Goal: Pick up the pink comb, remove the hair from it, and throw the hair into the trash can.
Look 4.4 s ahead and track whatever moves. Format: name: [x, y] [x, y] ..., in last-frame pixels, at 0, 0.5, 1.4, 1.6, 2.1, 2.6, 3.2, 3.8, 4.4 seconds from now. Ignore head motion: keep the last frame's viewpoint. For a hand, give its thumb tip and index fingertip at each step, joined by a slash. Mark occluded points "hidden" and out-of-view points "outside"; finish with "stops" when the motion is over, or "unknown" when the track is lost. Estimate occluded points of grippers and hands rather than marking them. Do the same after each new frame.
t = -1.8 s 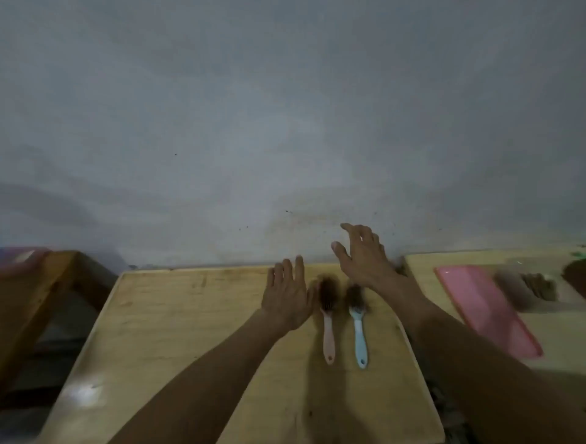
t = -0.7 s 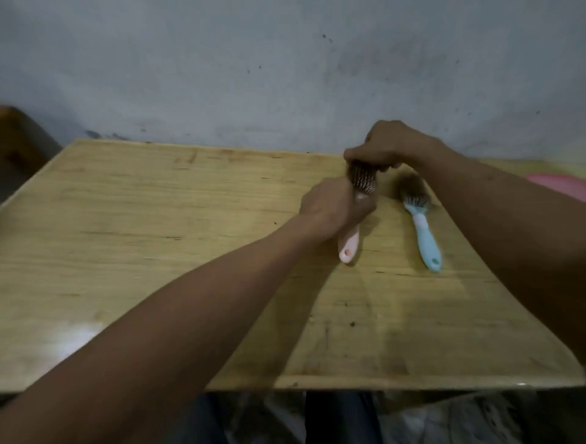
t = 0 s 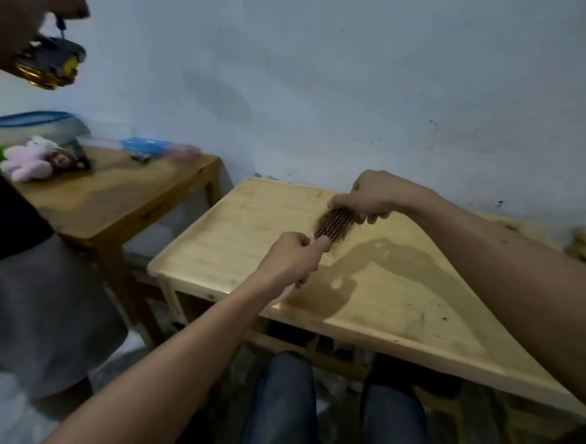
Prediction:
pink comb: [320, 242] [230, 264] [78, 410] [76, 443] outside outside outside outside outside
clump of brown hair: [334, 223] [244, 247] [87, 387] [86, 418] outside outside outside [100, 432] outside
left hand: [326, 240]/[317, 258] [243, 250]/[239, 276] [83, 401]/outside [85, 433]/outside outside outside outside outside outside
right hand: [330, 203]/[355, 219] [243, 218]/[269, 235] [108, 347]/[110, 355] [104, 379]/[109, 387] [104, 416]/[110, 417] [112, 392]/[118, 398] [78, 415]/[85, 394] [115, 388]/[114, 393] [90, 413]/[94, 422]

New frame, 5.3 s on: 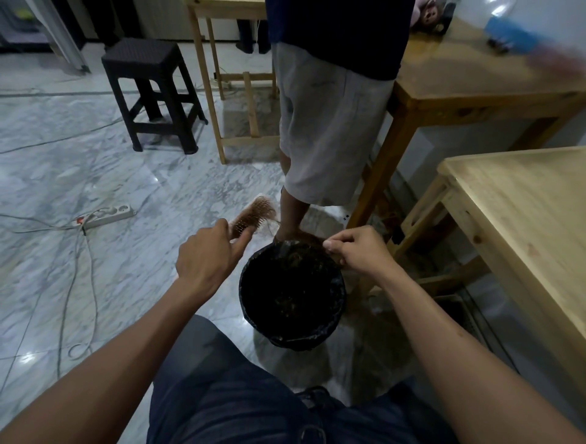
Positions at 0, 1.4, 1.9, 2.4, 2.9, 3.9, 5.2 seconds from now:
pink comb: [244, 222] [278, 231] [271, 223] [263, 205] [281, 222] [251, 218] [269, 212]
clump of brown hair: [307, 249] [320, 255] [309, 270] [319, 290] [284, 292] stops
left hand: [251, 226]/[223, 240] [262, 244]/[255, 247] [263, 237]/[251, 241] [257, 221]/[245, 230] [269, 236]/[258, 240] [243, 232]/[231, 241] [260, 228]/[248, 235]
right hand: [325, 239]/[324, 243] [326, 239]/[324, 242] [318, 245]/[326, 219] [317, 247]/[317, 253] [310, 227]/[313, 216] [328, 215]/[325, 218] [307, 221]/[304, 226]

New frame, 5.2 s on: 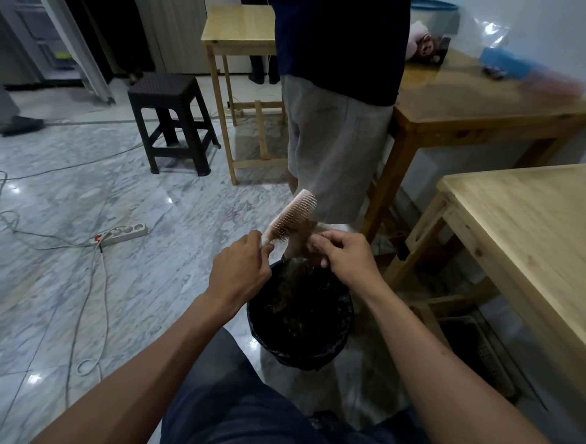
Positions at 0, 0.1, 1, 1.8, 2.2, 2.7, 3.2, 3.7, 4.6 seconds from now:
pink comb: [277, 226] [271, 225] [271, 232] [259, 238] [283, 240] [257, 229] [272, 219] [278, 224] [272, 230]
left hand: [269, 242]/[257, 248] [263, 239]/[251, 247] [261, 246]/[248, 253] [248, 251]/[236, 257] [270, 255]/[257, 258] [248, 242]/[237, 250] [263, 234]/[251, 242] [270, 242]/[258, 248] [263, 247]/[249, 261]
right hand: [313, 235]/[310, 240] [319, 243]/[315, 248] [333, 242]/[331, 246] [339, 235]/[335, 239] [306, 239]/[315, 232] [334, 252]/[333, 249] [321, 267]/[320, 271] [303, 250]/[303, 246] [296, 253]/[296, 257]

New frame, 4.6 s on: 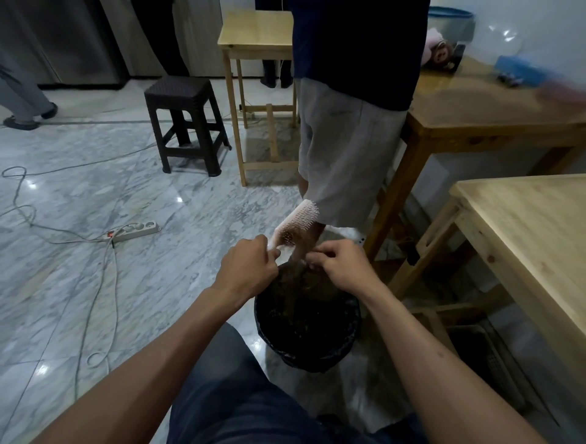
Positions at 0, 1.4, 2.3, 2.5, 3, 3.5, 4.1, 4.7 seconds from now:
pink comb: [284, 230] [294, 242] [302, 244] [295, 241] [289, 242] [280, 235] [285, 245] [289, 244]
left hand: [275, 246]/[261, 259] [287, 255]/[276, 260] [278, 265]/[291, 251] [271, 259]/[284, 242] [264, 260]/[275, 244] [253, 257]/[264, 243] [253, 266]/[267, 253] [260, 265]/[272, 256]
right hand: [306, 254]/[306, 257] [316, 271]/[315, 254] [306, 256]/[305, 256] [315, 256]/[314, 258] [302, 237]/[312, 240] [332, 240]/[328, 246] [327, 240]/[325, 242] [320, 233]/[321, 235]

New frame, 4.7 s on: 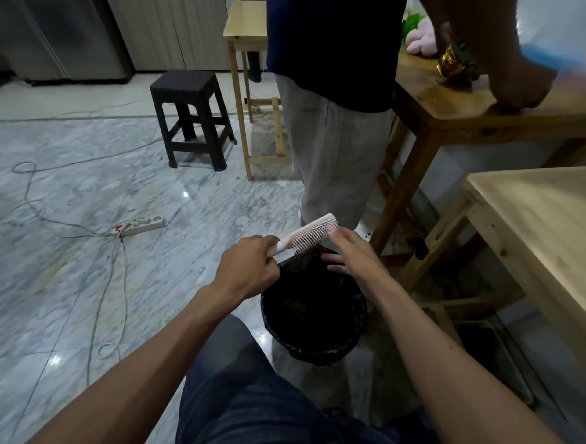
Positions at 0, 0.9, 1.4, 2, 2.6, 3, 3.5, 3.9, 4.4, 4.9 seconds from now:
pink comb: [296, 238] [304, 236] [290, 227] [291, 233] [290, 242] [305, 248] [292, 238] [309, 241] [295, 230] [303, 230]
left hand: [267, 259]/[279, 250] [276, 255]/[291, 244] [265, 245]/[274, 233] [271, 254]/[279, 241] [281, 249]/[279, 246] [280, 260]/[284, 252] [272, 254]/[264, 258] [289, 270]/[282, 269] [276, 259]/[274, 259] [284, 257]/[279, 255]
right hand: [327, 227]/[327, 229] [299, 254]/[303, 247] [335, 273]/[327, 259] [327, 240]/[327, 249] [346, 234]/[342, 242] [319, 234]/[321, 254] [342, 252]/[335, 247] [319, 241]/[319, 250] [339, 247]/[330, 268] [322, 271]/[327, 239]

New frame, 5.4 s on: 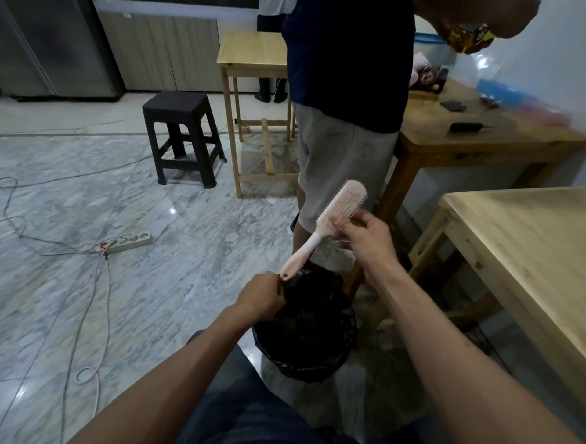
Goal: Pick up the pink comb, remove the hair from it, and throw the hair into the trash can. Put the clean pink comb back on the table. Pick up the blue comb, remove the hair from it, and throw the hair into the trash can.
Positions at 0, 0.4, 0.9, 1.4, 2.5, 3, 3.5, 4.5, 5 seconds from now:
pink comb: [324, 227] [354, 215] [371, 188] outside outside outside outside stops
left hand: [278, 298]/[276, 300] [297, 273]/[293, 255] [354, 236]/[352, 227] [576, 233]/[575, 193] outside outside outside unknown
right hand: [332, 216]/[335, 212] [362, 201]/[366, 196] [387, 165]/[391, 158] outside outside outside outside outside outside

